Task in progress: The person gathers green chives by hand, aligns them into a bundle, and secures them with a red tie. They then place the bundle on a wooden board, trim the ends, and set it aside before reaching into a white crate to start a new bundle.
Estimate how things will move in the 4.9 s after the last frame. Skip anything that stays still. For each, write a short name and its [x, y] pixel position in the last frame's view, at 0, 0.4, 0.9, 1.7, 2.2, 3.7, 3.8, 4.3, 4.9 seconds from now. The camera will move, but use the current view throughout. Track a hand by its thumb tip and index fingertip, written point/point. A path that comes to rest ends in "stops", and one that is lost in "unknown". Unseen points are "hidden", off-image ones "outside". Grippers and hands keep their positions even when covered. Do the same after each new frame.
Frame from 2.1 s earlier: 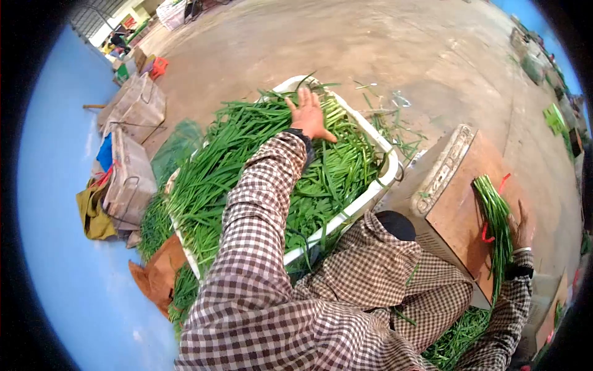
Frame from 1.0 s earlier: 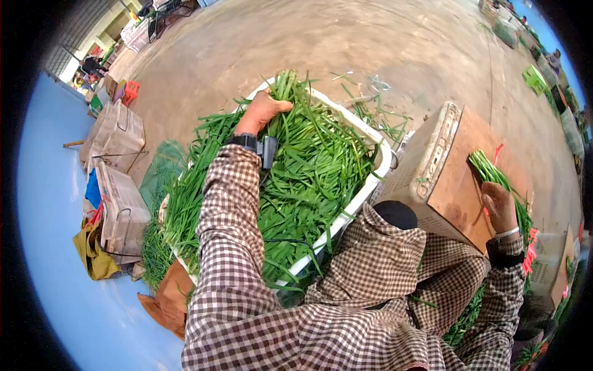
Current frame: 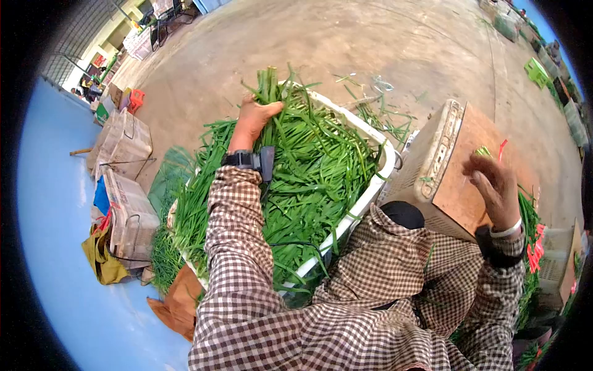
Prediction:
bunch of green chives: [262, 116] [308, 127] [311, 175] [427, 181] [494, 283] [439, 287] [440, 290] [437, 287] [432, 285]
left hand: [285, 105]/[281, 97] [319, 125]/[302, 109] [337, 153]/[324, 118] [228, 197]/[213, 186] [324, 137]/[329, 86] [418, 312]/[419, 306] [414, 312]/[417, 309] [414, 304]/[415, 306] [408, 298]/[404, 301]
right hand: [474, 172]/[470, 158] [301, 140]/[317, 101] [344, 133]/[340, 122] [535, 129]/[519, 104] [525, 210]/[531, 187] [477, 255]/[474, 248] [478, 260]/[476, 254] [482, 289]/[480, 284] [465, 304]/[465, 295]

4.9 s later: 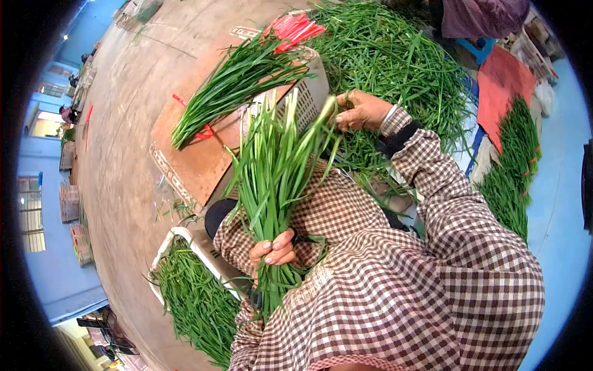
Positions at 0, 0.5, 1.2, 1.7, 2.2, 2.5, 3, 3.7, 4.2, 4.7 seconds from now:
bunch of green chives: [275, 185] [270, 187] [277, 192] [278, 189] [281, 184] [283, 184] stops
left hand: [268, 239]/[275, 243] [266, 237]/[272, 241] [277, 242]/[295, 227] [289, 239]/[294, 237] [292, 240]/[296, 227] stops
right hand: [336, 115]/[326, 111] [366, 80]/[365, 74] [385, 94]/[388, 80] [294, 108]/[295, 100] [346, 59]/[357, 49] [301, 111]/[305, 103] [302, 114]/[309, 109] [304, 116]/[300, 113] [322, 73]/[332, 65] [288, 104]/[294, 102]

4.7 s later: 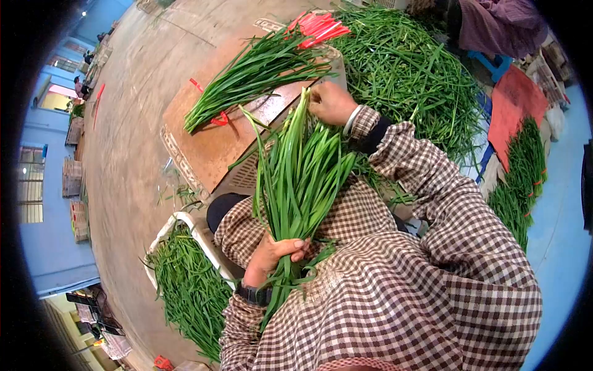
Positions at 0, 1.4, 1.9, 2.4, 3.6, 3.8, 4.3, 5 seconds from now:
bunch of green chives: [298, 185] [305, 184] [294, 177] [285, 175] [279, 178] [279, 177] [282, 176] [291, 184]
left hand: [304, 239]/[305, 229] [301, 243]/[297, 226] [279, 237]/[270, 199] [260, 232]/[250, 187] [254, 237]/[254, 198] [256, 234]/[262, 199] [257, 232]/[270, 201] [254, 234]/[269, 209]
right hand: [309, 103]/[315, 102] [311, 114]/[311, 109] [371, 61]/[382, 61] [332, 133]/[336, 132] [365, 105]/[363, 112] [315, 120]/[323, 112] [354, 82]/[354, 67] [340, 72]/[339, 78]

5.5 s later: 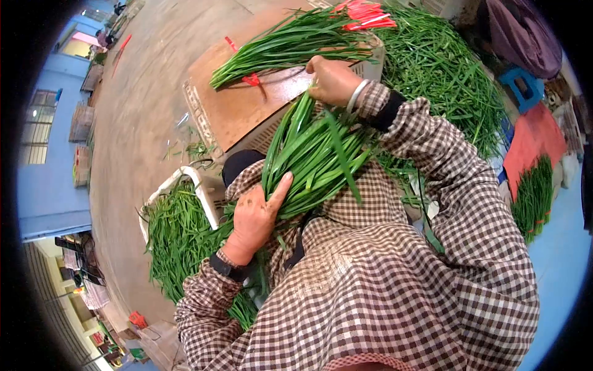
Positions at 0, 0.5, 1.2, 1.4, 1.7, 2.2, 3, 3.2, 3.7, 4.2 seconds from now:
right hand: [310, 84]/[316, 65] [399, 46]/[400, 33] [388, 66]/[392, 75] [404, 74]/[407, 67] [369, 139]/[368, 136] [347, 126]/[343, 119] [379, 168]/[378, 161] [376, 174]/[377, 167] [371, 123]/[364, 119] [359, 124]/[356, 127]

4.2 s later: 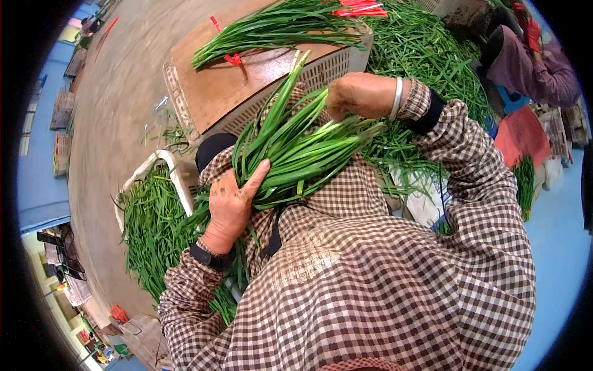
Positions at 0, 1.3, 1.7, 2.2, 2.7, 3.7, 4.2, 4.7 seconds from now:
bunch of green chives: [292, 148] [291, 148] [291, 148] [284, 139] [294, 142] [292, 143] [289, 144] [283, 146]
left hand: [243, 181]/[268, 159] [247, 185]/[264, 155] [248, 186]/[262, 154] [246, 185]/[258, 151] [246, 185]/[256, 150] [246, 188]/[254, 148] [244, 186]/[255, 147] [241, 183]/[233, 142]
right hand: [344, 109]/[341, 113] [341, 97]/[342, 93] [455, 63]/[456, 60] [296, 176]/[288, 169] [344, 194]/[344, 188] [360, 125]/[354, 109] [361, 120]/[361, 119] [433, 111]/[442, 101]

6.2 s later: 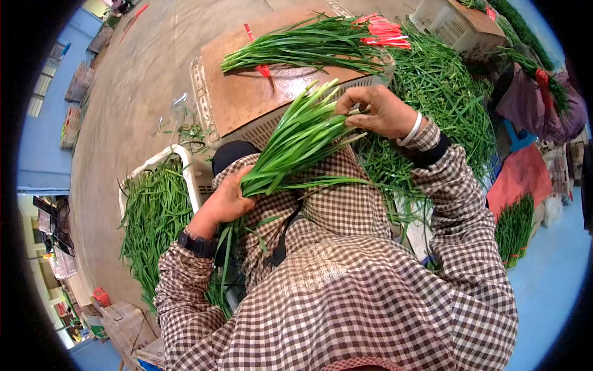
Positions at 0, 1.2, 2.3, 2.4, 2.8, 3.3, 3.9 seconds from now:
bunch of green chives: [292, 147] [289, 128] [297, 177] [296, 177] [306, 168] [309, 166] [299, 170]
left hand: [250, 197]/[261, 163] [261, 193]/[271, 164] [280, 213]/[302, 197] [281, 217]/[301, 199] [288, 218]/[302, 204] [281, 215]/[296, 221] [279, 214]/[294, 200]
right hand: [348, 118]/[344, 111] [379, 67]/[371, 62] [324, 138]/[313, 132] [324, 135]/[318, 132] [349, 54]/[346, 58] [450, 67]/[457, 64] [342, 205]/[338, 198]

